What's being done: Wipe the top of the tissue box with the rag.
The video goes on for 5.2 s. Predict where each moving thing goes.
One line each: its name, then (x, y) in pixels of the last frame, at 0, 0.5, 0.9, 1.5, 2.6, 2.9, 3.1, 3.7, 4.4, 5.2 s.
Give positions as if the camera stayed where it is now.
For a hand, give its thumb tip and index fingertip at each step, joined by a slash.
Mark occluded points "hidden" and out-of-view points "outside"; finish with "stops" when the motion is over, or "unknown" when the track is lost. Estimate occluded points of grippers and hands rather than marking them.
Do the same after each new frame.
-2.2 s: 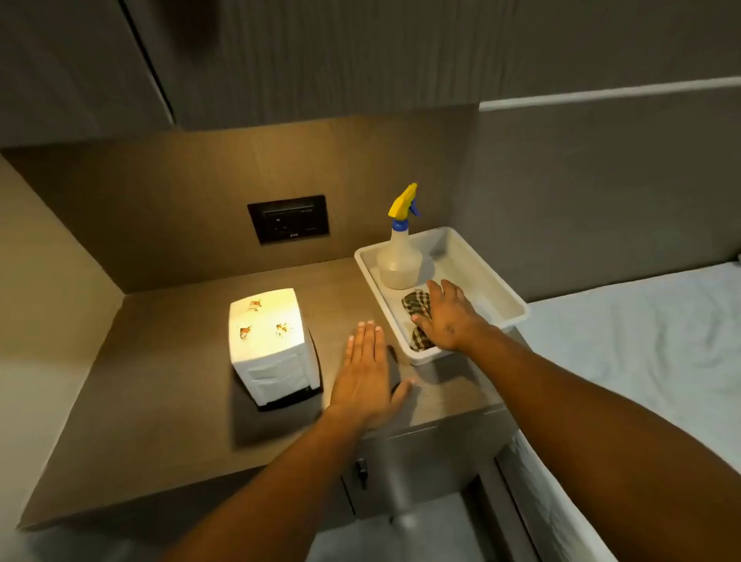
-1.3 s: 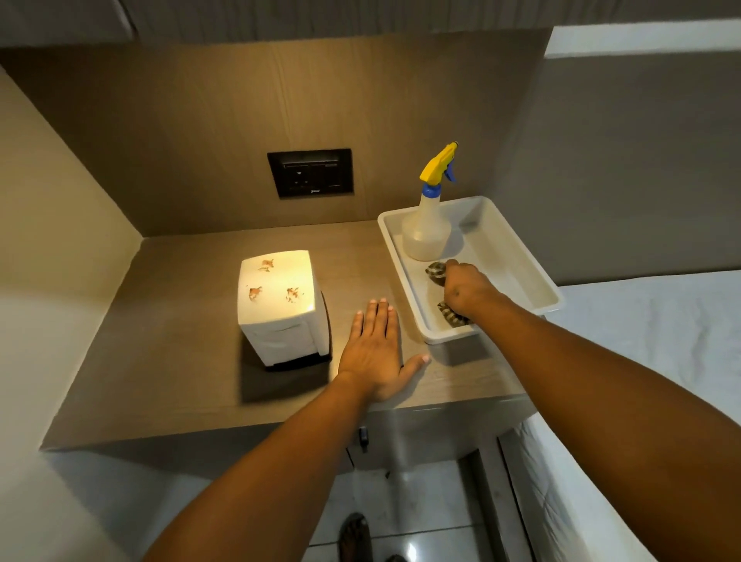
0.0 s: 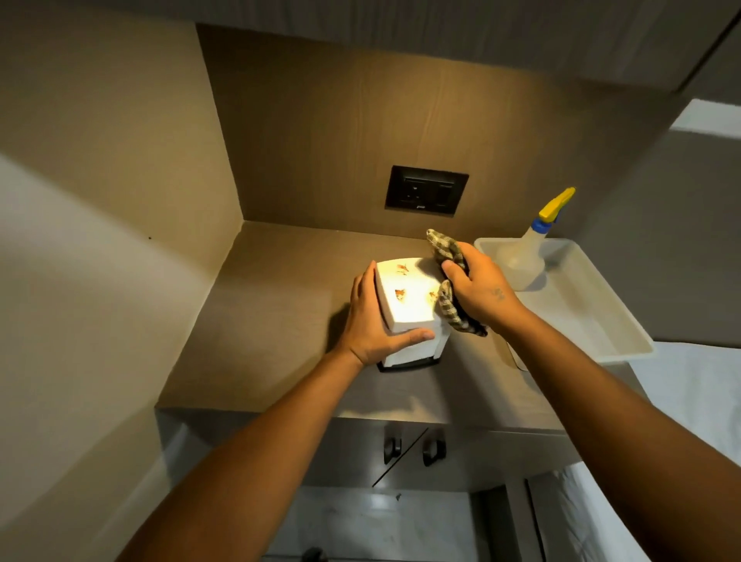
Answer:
checkered cloth rag: (450, 285) (431, 291) (443, 305) (431, 284) (421, 278) (414, 271) (400, 263) (408, 257) (429, 282) (421, 262)
left hand: (430, 335)/(377, 266) (434, 339)/(374, 273) (432, 336)/(376, 275) (436, 333)/(377, 275) (438, 332)/(377, 273) (438, 333)/(378, 273) (440, 331)/(377, 273) (440, 330)/(378, 274) (428, 328)/(379, 277) (444, 330)/(381, 273)
right hand: (444, 260)/(443, 245) (419, 265)/(415, 247) (435, 287)/(431, 261) (419, 262)/(422, 249) (416, 259)/(414, 259) (416, 274)/(410, 263) (404, 256)/(401, 255) (401, 265)/(394, 251) (414, 309)/(402, 285) (422, 266)/(413, 248)

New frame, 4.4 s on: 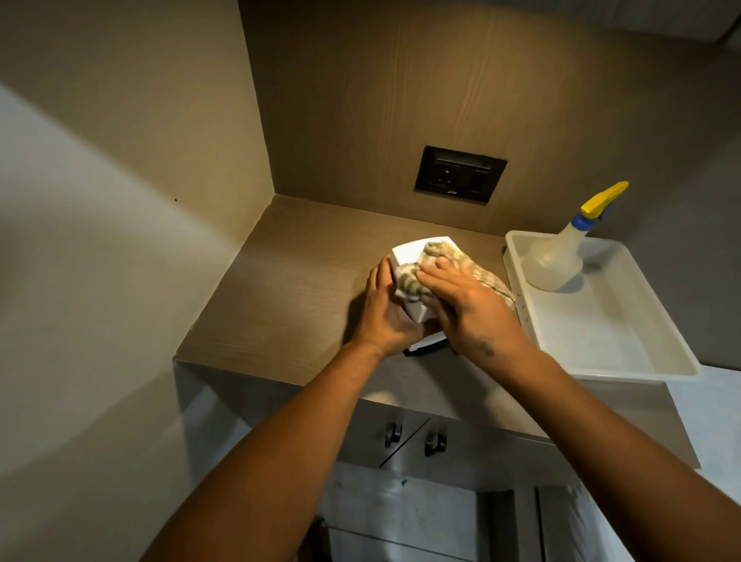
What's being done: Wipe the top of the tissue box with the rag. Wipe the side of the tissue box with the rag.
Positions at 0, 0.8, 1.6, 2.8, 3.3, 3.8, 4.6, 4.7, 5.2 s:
checkered cloth rag: (442, 269) (438, 248) (430, 253) (500, 338) (440, 297) (434, 291) (423, 311) (431, 294) (429, 331)
left hand: (440, 318)/(396, 260) (455, 321)/(398, 256) (452, 322)/(411, 266) (439, 259)/(421, 226) (434, 258)/(419, 226) stops
right hand: (424, 295)/(415, 269) (440, 252)/(434, 232) (409, 278)/(396, 259) (532, 328)/(505, 323) (461, 269)/(451, 262) (461, 261)/(453, 258) (460, 280)/(453, 276) (465, 258)/(457, 254) (451, 301)/(459, 286)

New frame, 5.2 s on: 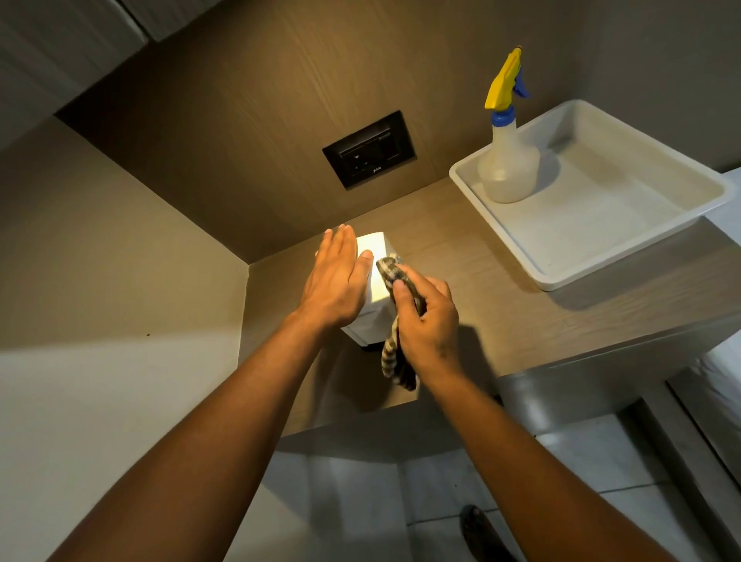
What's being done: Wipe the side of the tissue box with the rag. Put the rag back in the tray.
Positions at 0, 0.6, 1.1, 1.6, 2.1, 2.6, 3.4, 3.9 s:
checkered cloth rag: (396, 321) (399, 298) (398, 275) (392, 303) (386, 325) (403, 273) (520, 217) (559, 222)
left hand: (365, 250)/(346, 226) (363, 250)/(346, 227) (363, 251)/(345, 227) (363, 250)/(345, 227) (364, 250)/(346, 227) (363, 250)/(345, 227) (384, 226)/(352, 195) (517, 288)/(480, 259)
right hand: (398, 283)/(402, 263) (402, 258)/(392, 238) (399, 233)/(395, 220) (401, 269)/(393, 259) (393, 303)/(383, 284) (412, 237)/(406, 234) (529, 175)/(513, 181) (558, 182)/(560, 190)

